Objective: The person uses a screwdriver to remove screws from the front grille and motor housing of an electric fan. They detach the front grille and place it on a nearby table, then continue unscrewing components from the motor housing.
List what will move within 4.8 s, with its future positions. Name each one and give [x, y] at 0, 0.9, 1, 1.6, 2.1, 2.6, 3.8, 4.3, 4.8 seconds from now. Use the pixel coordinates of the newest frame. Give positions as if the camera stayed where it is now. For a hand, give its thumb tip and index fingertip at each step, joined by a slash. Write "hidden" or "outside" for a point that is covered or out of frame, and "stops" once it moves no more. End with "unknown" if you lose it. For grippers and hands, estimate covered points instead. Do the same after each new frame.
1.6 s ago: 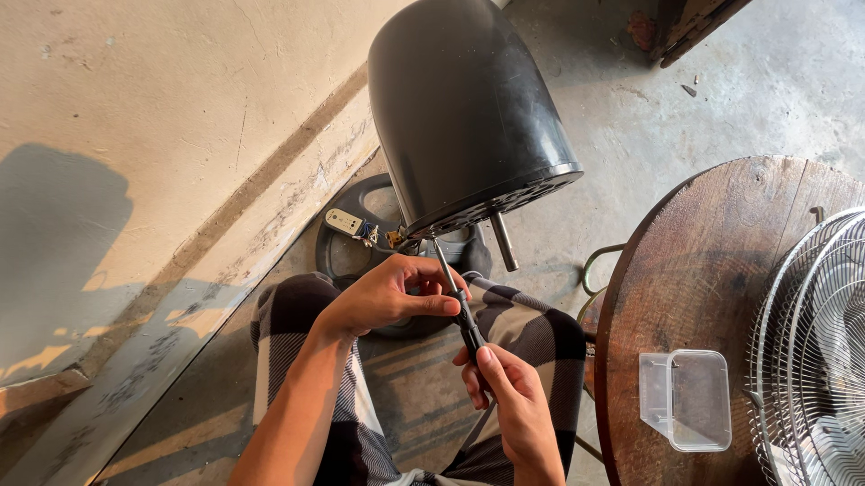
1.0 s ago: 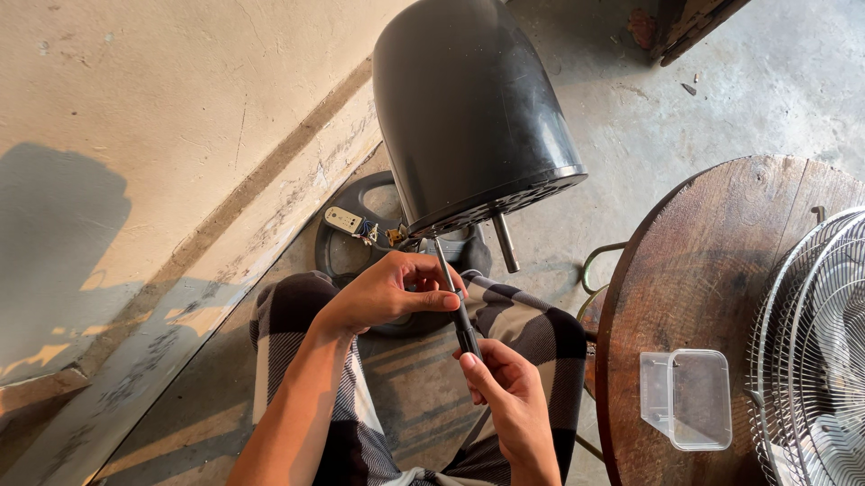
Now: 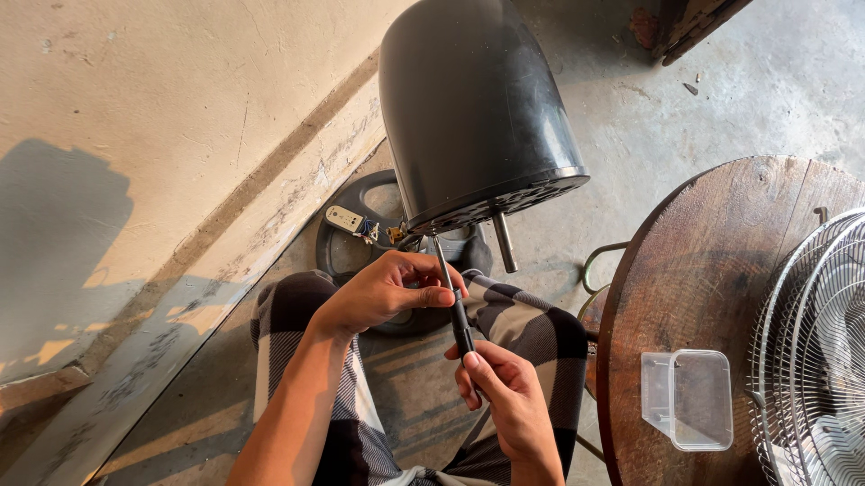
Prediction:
left hand: [452, 299]/[462, 293] [408, 238]/[432, 253] [406, 228]/[430, 249] [419, 233]/[433, 241] [418, 239]/[433, 252] [435, 282]/[436, 280] [390, 224]/[422, 239] [412, 233]/[417, 236] [416, 237]/[415, 241]
right hand: [469, 351]/[449, 356] [462, 355]/[448, 356] [463, 355]/[449, 356] [458, 357]/[446, 357] [453, 360]/[446, 357] [452, 359]/[447, 356] [453, 361]/[436, 359] [449, 362]/[437, 357] [458, 362]/[445, 357]

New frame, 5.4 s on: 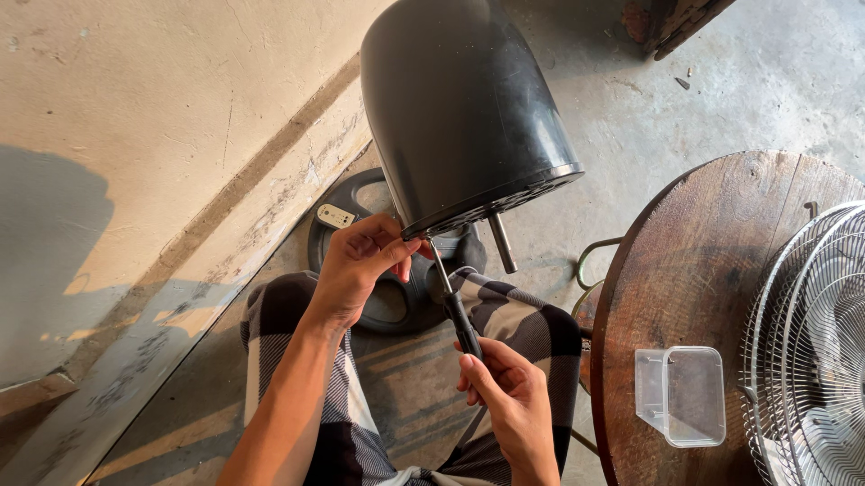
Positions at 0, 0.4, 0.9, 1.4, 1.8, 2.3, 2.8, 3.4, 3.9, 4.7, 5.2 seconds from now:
black-handled screwdriver: [459, 317] [458, 318] [458, 320] [456, 320] [449, 319] [447, 316] [444, 315] [440, 317] [438, 319] stops
left hand: [416, 244]/[412, 252] [437, 279]/[418, 234] [448, 320]/[445, 285] [445, 317]/[444, 292] [445, 318]/[440, 298] [446, 309]/[445, 300] [442, 300]/[439, 299] [436, 299]/[441, 294] [443, 318]/[435, 306] stops
right hand: [464, 357]/[457, 341] [459, 358]/[457, 340] [458, 359]/[459, 341] [474, 348]/[446, 344] [464, 348]/[439, 353] [456, 352]/[437, 353] [452, 352]/[436, 354] [456, 351]/[425, 364] [451, 354]/[427, 367] [454, 350]/[421, 358] [445, 357]/[421, 359]

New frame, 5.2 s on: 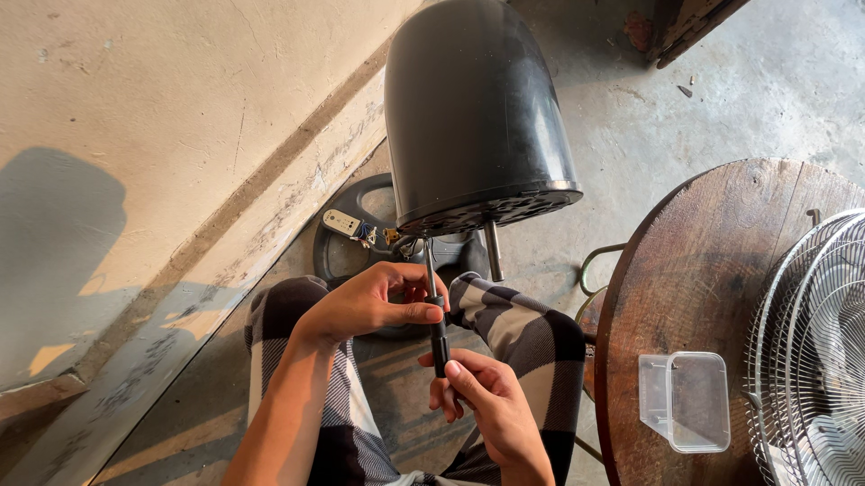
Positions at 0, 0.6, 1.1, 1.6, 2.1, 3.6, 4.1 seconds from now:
black-handled screwdriver: [438, 323] [436, 323] [437, 322] [437, 323] [434, 315] [420, 315] [427, 310]
left hand: [443, 320]/[441, 313] [441, 315]/[435, 309] [440, 306]/[439, 303] [439, 319]/[422, 318] [436, 309]/[426, 312] [424, 304]/[420, 301] [423, 298]/[426, 299]
right hand: [451, 361]/[426, 363] [444, 362]/[425, 359] [451, 357]/[427, 352] [449, 357]/[427, 353] [443, 353]/[424, 346] [428, 358]/[424, 357] [432, 354]/[431, 352]

